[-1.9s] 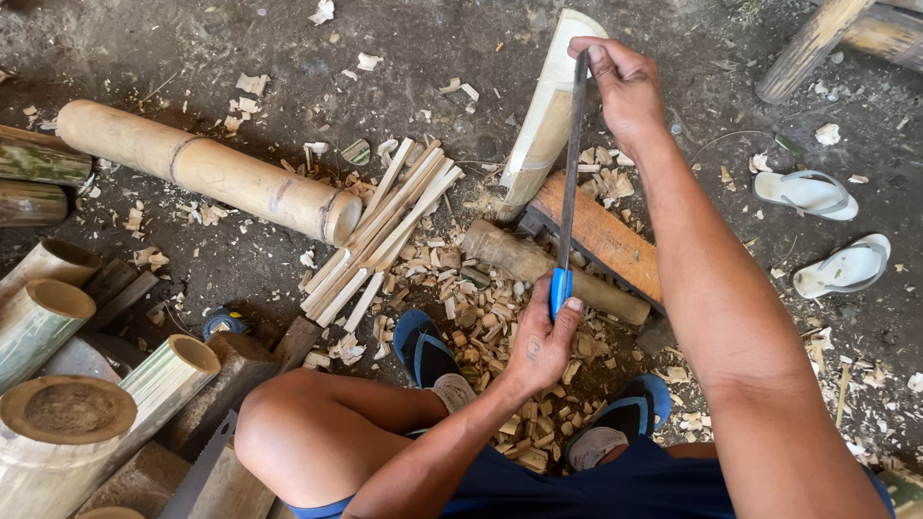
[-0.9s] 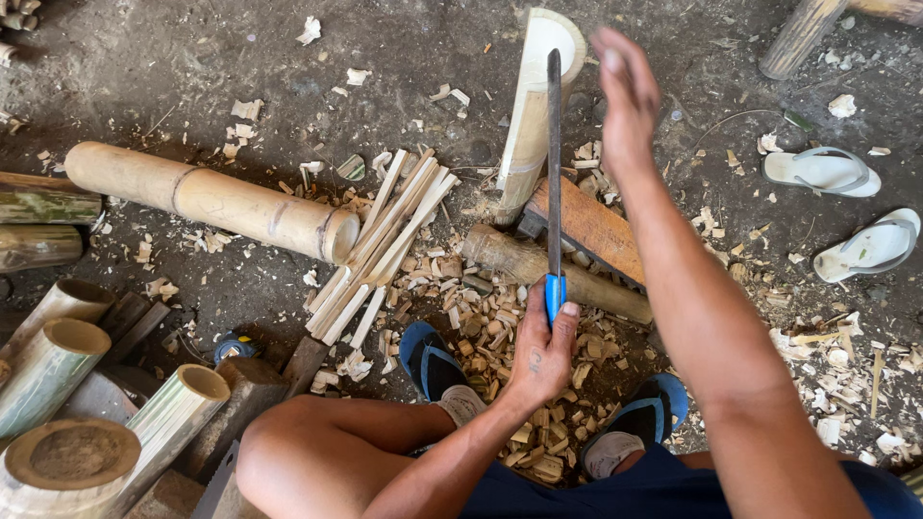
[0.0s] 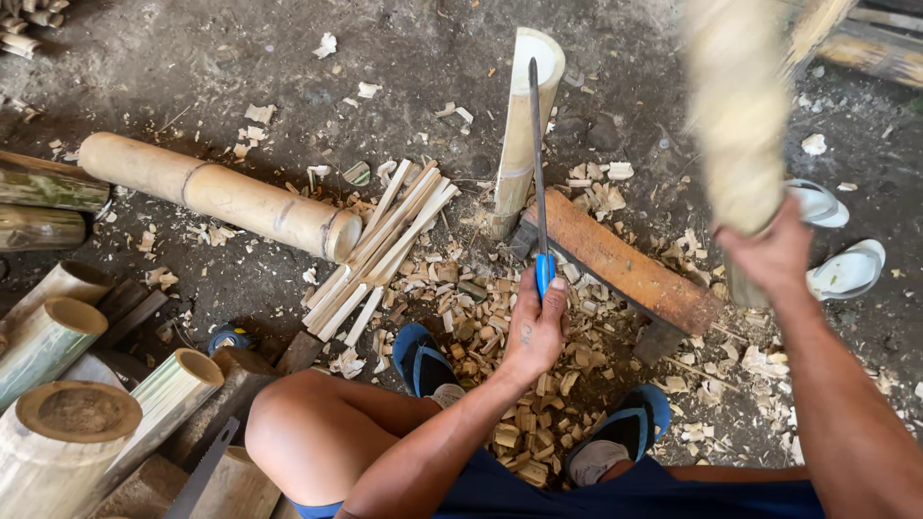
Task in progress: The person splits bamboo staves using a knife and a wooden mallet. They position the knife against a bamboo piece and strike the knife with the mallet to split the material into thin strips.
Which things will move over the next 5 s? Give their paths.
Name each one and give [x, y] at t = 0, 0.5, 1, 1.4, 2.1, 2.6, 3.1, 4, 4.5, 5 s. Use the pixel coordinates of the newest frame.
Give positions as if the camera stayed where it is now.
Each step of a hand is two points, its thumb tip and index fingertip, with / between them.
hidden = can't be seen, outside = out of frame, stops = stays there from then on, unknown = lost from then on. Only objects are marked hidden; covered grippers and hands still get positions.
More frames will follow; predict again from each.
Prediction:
long knife with blue handle: [541, 209] [526, 230] [494, 246] [491, 264] [487, 276] [487, 326] [518, 334] stops
wooden club mallet: [738, 144] [550, 121] [719, 94] [545, 146] [567, 145] [539, 307] [579, 327] [609, 336] stops
thin bamboo strip: hidden hidden [473, 149] [473, 149] [473, 149] [473, 149] [473, 149] [479, 106] [447, 183] [418, 220]
left hand: [563, 281]/[556, 272] [547, 286]/[526, 265] [491, 279]/[475, 259] [490, 299]/[474, 290] [486, 310]/[472, 297] [487, 351]/[473, 336] [500, 333]/[494, 328] [491, 221]/[473, 218] [399, 268]/[386, 241] [649, 259]/[657, 244]
right hand: [721, 236]/[773, 191] [626, 210]/[641, 118] [607, 151]/[648, 46] [566, 231]/[615, 151] [558, 221]/[612, 154] [570, 353]/[575, 300] [580, 303]/[586, 280] [541, 226]/[546, 221] [540, 250]/[542, 244] [685, 258]/[725, 247]

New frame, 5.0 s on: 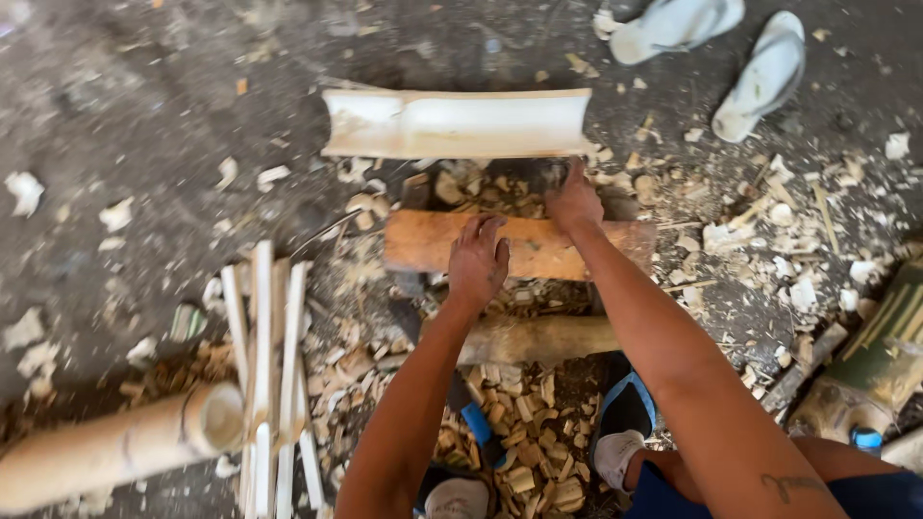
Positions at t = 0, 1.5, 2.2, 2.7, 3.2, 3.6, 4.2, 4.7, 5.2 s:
long knife with blue handle: [453, 389] [429, 359] [281, 458] [260, 414] [253, 414] [238, 419] [231, 428] [220, 518] [229, 484]
wooden club mallet: [555, 339] [555, 339] [555, 339] [555, 339] [555, 339] [555, 339] [444, 164] [171, 291] [225, 239]
half-round bamboo stave: [456, 124] [241, 267] [152, 358] [60, 466] outside outside stops
left hand: [502, 242]/[501, 220] [470, 400]/[437, 387] [350, 478]/[295, 429] [343, 463]/[296, 406] [337, 464]/[295, 404] [323, 476]/[291, 407] [315, 470]/[286, 402] [305, 507]/[268, 435] [283, 477]/[265, 417]
right hand: [545, 192]/[577, 155] [222, 258]/[236, 232] [158, 176]/[106, 138] [136, 193]/[124, 193] [141, 193]/[137, 199] [403, 225]/[402, 210] [489, 245]/[506, 174] [401, 310]/[305, 212] [308, 308]/[173, 250]

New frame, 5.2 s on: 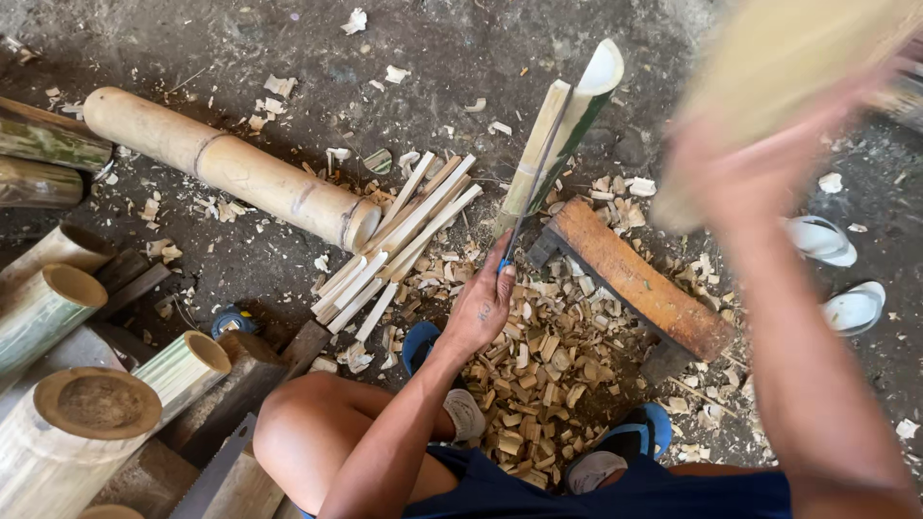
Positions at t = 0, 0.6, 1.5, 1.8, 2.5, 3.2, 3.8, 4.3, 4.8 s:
long knife with blue handle: [515, 235] [497, 256] [491, 271] [499, 270] [508, 275] [500, 292] [503, 316] [503, 316] [503, 309]
wooden club mallet: [772, 94] [757, 102] [540, 232] [599, 316] [608, 347] stops
half-round bamboo stave: [568, 137] [568, 137] [568, 137] [568, 137] [601, 147] [609, 153] [597, 173] [616, 146] [598, 146]
thin bamboo strip: [534, 151] [534, 151] [534, 151] [534, 151] [562, 145] [566, 163] [555, 197] [435, 244] [433, 272]
left hand: [508, 267]/[503, 233] [495, 290]/[485, 260] [498, 295]/[489, 267] [496, 301]/[486, 274] [512, 316]/[502, 285] [499, 334]/[485, 307] [524, 244]/[504, 208] [436, 258]/[432, 220] [512, 368]/[491, 342]
right hand: [614, 184]/[644, 95] [721, 126]/[868, 75] [559, 293]/[575, 233] [616, 371]/[634, 317] [549, 101]/[578, 102] [574, 128]/[597, 135] [575, 154]/[596, 165] [611, 162]/[643, 146] [596, 155]/[611, 133]

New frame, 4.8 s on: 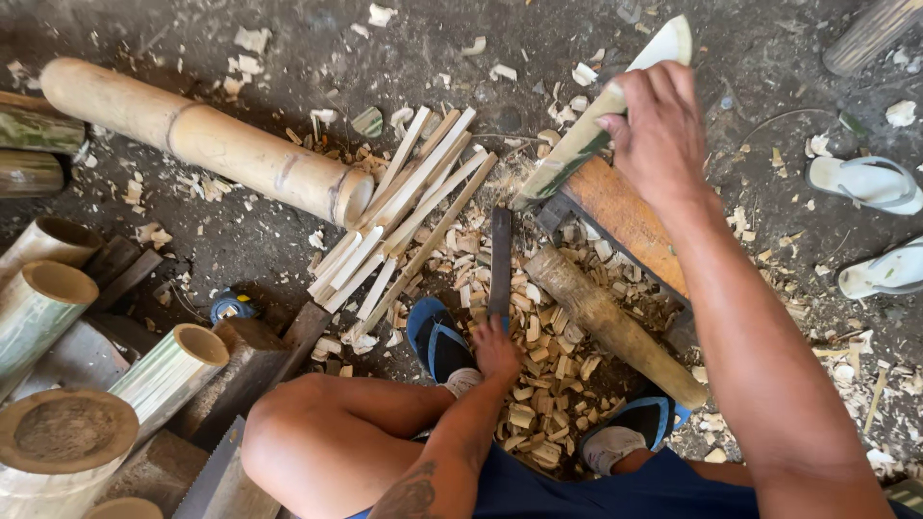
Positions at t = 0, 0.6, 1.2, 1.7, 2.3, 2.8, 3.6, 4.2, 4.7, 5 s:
long knife with blue handle: [499, 288] [525, 270] [563, 239] [562, 237] [560, 233] [564, 242] [517, 245] [494, 265] [495, 267] [491, 274]
wooden club mallet: [616, 329] [616, 329] [616, 329] [616, 329] [606, 314] outside [703, 108] [839, 160] [665, 128] [536, 224]
half-round bamboo stave: [591, 127] [625, 172] [569, 191] [562, 206] [559, 233] stops
left hand: [512, 346]/[490, 319] [531, 295]/[532, 279] [550, 309]/[546, 290] [549, 308]/[541, 283] [549, 303]/[542, 280] [552, 313]/[544, 292] [505, 293]/[488, 274] [488, 301]/[472, 283] [493, 301]/[476, 287] [494, 300]/[485, 298]
right hand: [597, 121]/[616, 91] [657, 34]/[625, 16] [641, 37]/[617, 17] [638, 45]/[620, 20] [619, 356]/[631, 310] [876, 147]/outside [670, 186]/[753, 126] [737, 192]/outside [596, 209]/[706, 125] [571, 299]/[585, 230]

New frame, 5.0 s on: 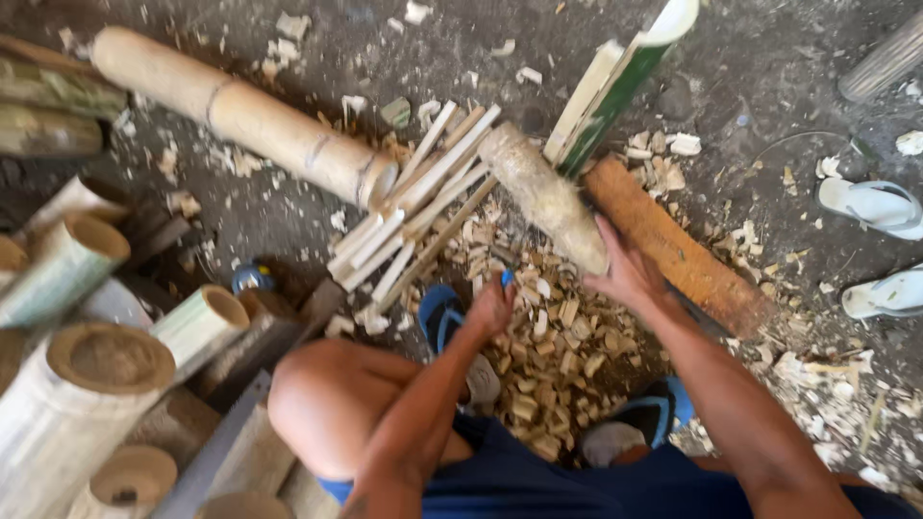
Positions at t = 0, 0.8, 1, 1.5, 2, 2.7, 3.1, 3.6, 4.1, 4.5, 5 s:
long knife with blue handle: [512, 262] [523, 256] [523, 254] [530, 244] [522, 269] [521, 269] [525, 279] [525, 279] [528, 262] [557, 220] [585, 199]
wooden club mallet: [560, 213] [631, 329] stops
half-round bamboo stave: [617, 94] [617, 94] [631, 116] [637, 119] [640, 109] [636, 114] [647, 111] [634, 89] [629, 109] [628, 123] [583, 131]
thin bamboo strip: [580, 104] [580, 104] [578, 120] [584, 124] [585, 139] [582, 153] [571, 142] [427, 229] stops
left hand: [514, 287]/[504, 286] [522, 296]/[508, 288] [522, 305]/[520, 288] [524, 280]/[517, 263] [525, 306]/[516, 295] [524, 277]/[505, 262] [507, 191]/[517, 163] [483, 239]/[474, 240] [547, 301]/[530, 294] [561, 270]/[557, 238] [571, 280]/[558, 243]
right hand: [588, 287]/[604, 224] [601, 103]/[638, 52] [576, 75]/[608, 60] [588, 79]/[618, 72] [602, 103]/[625, 102] [648, 73]/[665, 81] [651, 103]/[670, 76] [607, 131]/[632, 86] [611, 95]/[621, 72] [640, 54]/[633, 40] [653, 45]/[644, 22]

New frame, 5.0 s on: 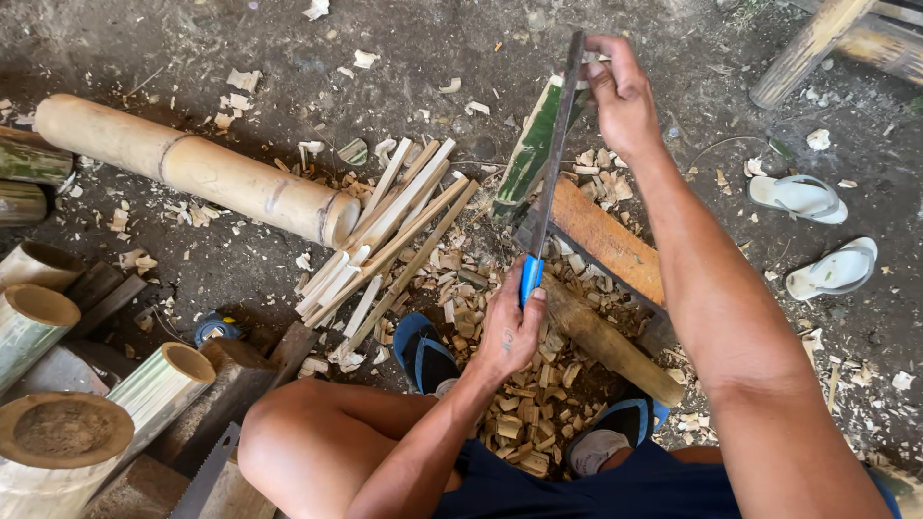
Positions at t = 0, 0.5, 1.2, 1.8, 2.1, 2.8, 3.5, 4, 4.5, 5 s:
long knife with blue handle: [545, 209] [543, 213] [538, 226] [536, 208] [541, 212] [511, 244] [497, 259] [492, 270] stops
wooden club mallet: [606, 339] [606, 339] [606, 339] [650, 225] [865, 109] [801, 105] [742, 110] [635, 114] [551, 254] [600, 337]
left hand: [540, 287]/[524, 254] [533, 293]/[523, 256] [520, 294]/[518, 266] [519, 286]/[512, 256] [528, 285]/[514, 255] [504, 285]/[494, 258] [495, 299]/[482, 284] [489, 307]/[475, 287] [486, 314]/[473, 294] [492, 312]/[480, 303]
right hand: [593, 65]/[583, 45] [594, 65]/[585, 49] [630, 145]/[666, 123] [643, 286]/[676, 248] [842, 98]/[902, 52] [714, 143]/[881, 55] [661, 152]/[786, 102] [591, 186]/[696, 92] [569, 316]/[596, 257] [586, 177]/[622, 128]

